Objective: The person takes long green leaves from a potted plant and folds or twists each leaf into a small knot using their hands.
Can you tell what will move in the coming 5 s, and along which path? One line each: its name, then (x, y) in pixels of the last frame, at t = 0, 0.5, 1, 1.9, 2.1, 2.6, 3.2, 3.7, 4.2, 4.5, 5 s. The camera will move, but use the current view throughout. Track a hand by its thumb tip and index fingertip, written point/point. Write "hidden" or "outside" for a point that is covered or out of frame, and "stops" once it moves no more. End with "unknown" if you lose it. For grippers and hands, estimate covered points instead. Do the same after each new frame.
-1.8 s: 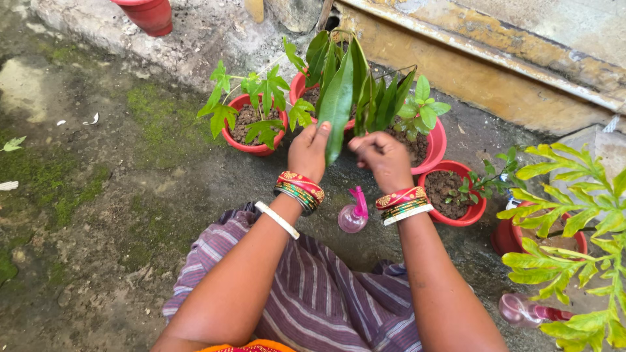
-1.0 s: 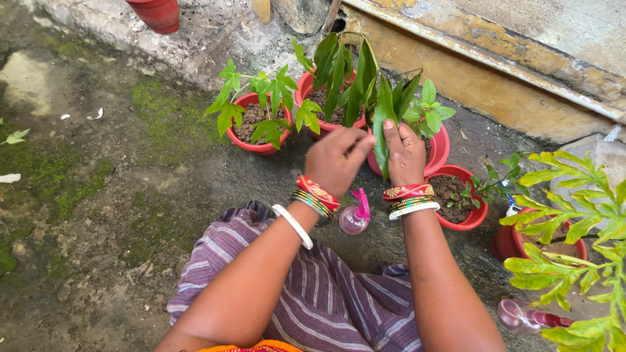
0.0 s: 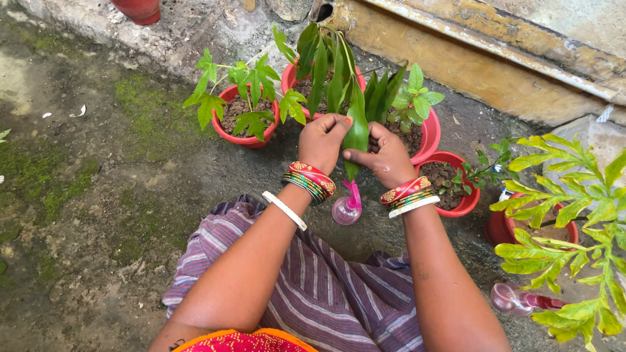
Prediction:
long green leaf: (356, 132) (340, 131) (335, 133) hidden hidden hidden hidden hidden hidden hidden hidden
sprig of long green leaves: (383, 94) (383, 94) (373, 95) (363, 143) (365, 158) (363, 137) (365, 122) (373, 134) (374, 132) (379, 125) (366, 101)
left hand: (346, 121)/(349, 125) (334, 115)/(334, 125) (329, 123)/(323, 129) (377, 130)/(373, 133) (361, 128)/(360, 124) (370, 130)/(367, 129) (353, 128)/(353, 123) (375, 144)/(378, 145) (381, 162)/(382, 166) (385, 163)/(386, 166) (365, 139)/(370, 136)
right hand: (349, 152)/(352, 138) (399, 117)/(394, 118) (382, 113)/(417, 83) (375, 146)/(380, 148) (384, 149)/(380, 148) (381, 145)/(379, 140) (376, 135)/(372, 157) (382, 134)/(378, 137) (385, 131)/(380, 132) (404, 120)/(400, 116) (389, 126)/(386, 116)

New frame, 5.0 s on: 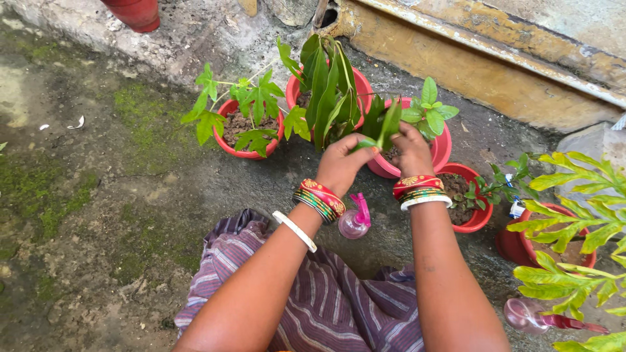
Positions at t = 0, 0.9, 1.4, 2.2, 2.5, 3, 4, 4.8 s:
sprig of long green leaves: (384, 125) (387, 153) (372, 135) (373, 143) (376, 149) (375, 139) (372, 143) (376, 122)
left hand: (374, 152)/(378, 148) (376, 162)/(372, 157) (364, 157)/(353, 148) (371, 159)/(370, 152) (374, 159)/(370, 156) (370, 141)/(366, 153) (365, 145)/(366, 141) (361, 140)/(359, 136)
right hand: (396, 136)/(392, 125) (395, 140)/(382, 129) (419, 121)/(420, 118) (377, 142)/(379, 145) (386, 130)/(384, 149) (386, 138)/(380, 148) (370, 160)/(374, 149) (369, 153)/(373, 144)

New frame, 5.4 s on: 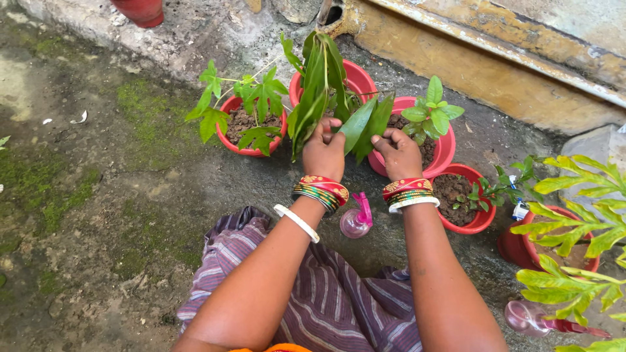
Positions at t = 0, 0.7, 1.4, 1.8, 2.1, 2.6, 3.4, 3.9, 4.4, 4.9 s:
sprig of long green leaves: (364, 125) (378, 125) (365, 134) (370, 133) (380, 134) (383, 139) (378, 135) (377, 130) (379, 126) (381, 121)
left hand: (340, 136)/(337, 126) (363, 133)/(364, 139) (353, 130)/(362, 128) (347, 136)/(359, 109) (374, 141)/(354, 102) (382, 148)/(372, 148) (372, 139)/(368, 145) (371, 134)/(366, 147) (371, 136)/(370, 144) (375, 138)/(373, 147)
right hand: (374, 139)/(374, 136) (390, 133)/(385, 141) (379, 139)/(398, 108) (379, 141)/(375, 143) (388, 141)/(390, 146) (392, 132)/(388, 149) (382, 146)/(383, 139) (375, 153)/(378, 139) (378, 153)/(380, 140) (388, 136)/(385, 142)

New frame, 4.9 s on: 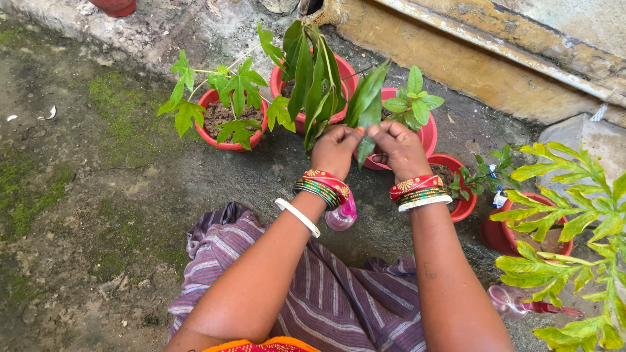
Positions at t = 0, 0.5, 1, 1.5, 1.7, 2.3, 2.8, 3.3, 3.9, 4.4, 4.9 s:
sprig of long green leaves: (367, 112) (366, 110) (364, 110) (369, 109) (368, 110) (371, 112) (368, 116) (373, 129) (377, 116) (386, 117) (387, 128)
left hand: (361, 130)/(359, 140) (359, 127)/(356, 138) (356, 125)/(354, 136) (372, 154)/(360, 142) (369, 140)/(357, 149) (377, 165)/(364, 160) (366, 144)/(358, 146) (370, 158)/(363, 155) (382, 169)/(375, 165) (375, 132)/(363, 114) (369, 128)/(366, 119)
right hand: (374, 128)/(371, 134) (375, 127)/(371, 134) (377, 128)/(374, 136) (378, 128)/(378, 132) (376, 128)/(377, 135) (384, 123)/(381, 133) (373, 137)/(373, 137) (386, 122)/(380, 131) (379, 125)/(381, 130) (404, 135)/(407, 128) (410, 133)/(418, 121)

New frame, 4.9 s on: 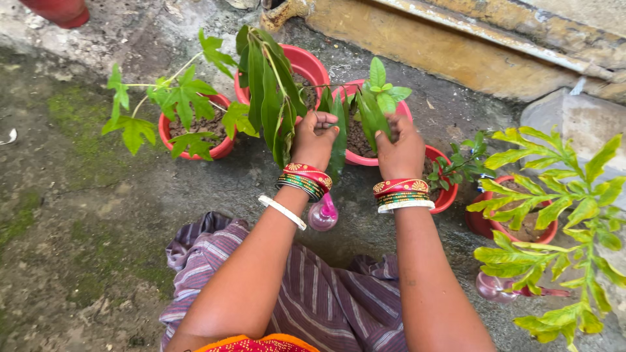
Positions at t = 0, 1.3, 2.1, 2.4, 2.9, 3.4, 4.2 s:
sprig of long green leaves: (356, 127) (327, 139) (322, 123) (334, 119) (336, 105) (331, 102) (343, 126)
left hand: (338, 128)/(335, 119) (324, 135)/(326, 123) (316, 128)/(314, 124) (331, 143)/(329, 141) (331, 137)/(329, 136) (320, 133)/(322, 132) (331, 130)/(333, 116)
right hand: (379, 132)/(386, 118) (330, 134)/(330, 131) (318, 144)/(322, 133) (340, 131)/(338, 139) (340, 130)/(339, 140) (326, 143)/(327, 140) (360, 148)/(357, 157)

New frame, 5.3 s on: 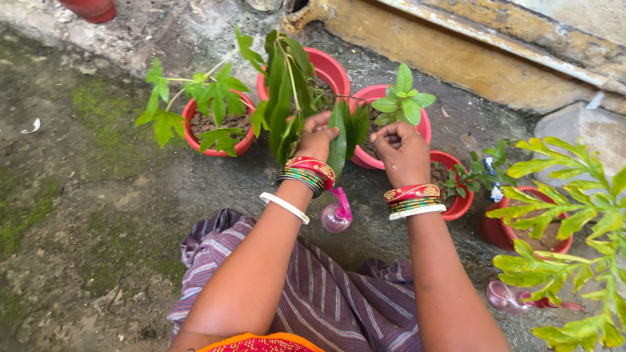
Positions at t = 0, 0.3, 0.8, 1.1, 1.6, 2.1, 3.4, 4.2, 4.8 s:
sprig of long green leaves: (342, 135) (340, 133) (347, 148) (348, 145) (346, 144) (351, 140) (353, 114) (351, 119) (353, 130)
left hand: (337, 129)/(332, 113) (332, 127)/(334, 121) (342, 133)/(343, 129) (342, 139)/(344, 131) (338, 135)/(341, 127) (343, 146)/(343, 139) (344, 143)/(344, 131) (337, 136)/(331, 125) (325, 140)/(329, 128)
right hand: (375, 137)/(382, 137) (335, 138)/(346, 132) (343, 131)/(346, 134) (353, 121)/(350, 138) (343, 128)/(340, 130) (357, 127)/(355, 142) (344, 144)/(347, 137) (365, 123)/(370, 133) (360, 128)/(358, 126)

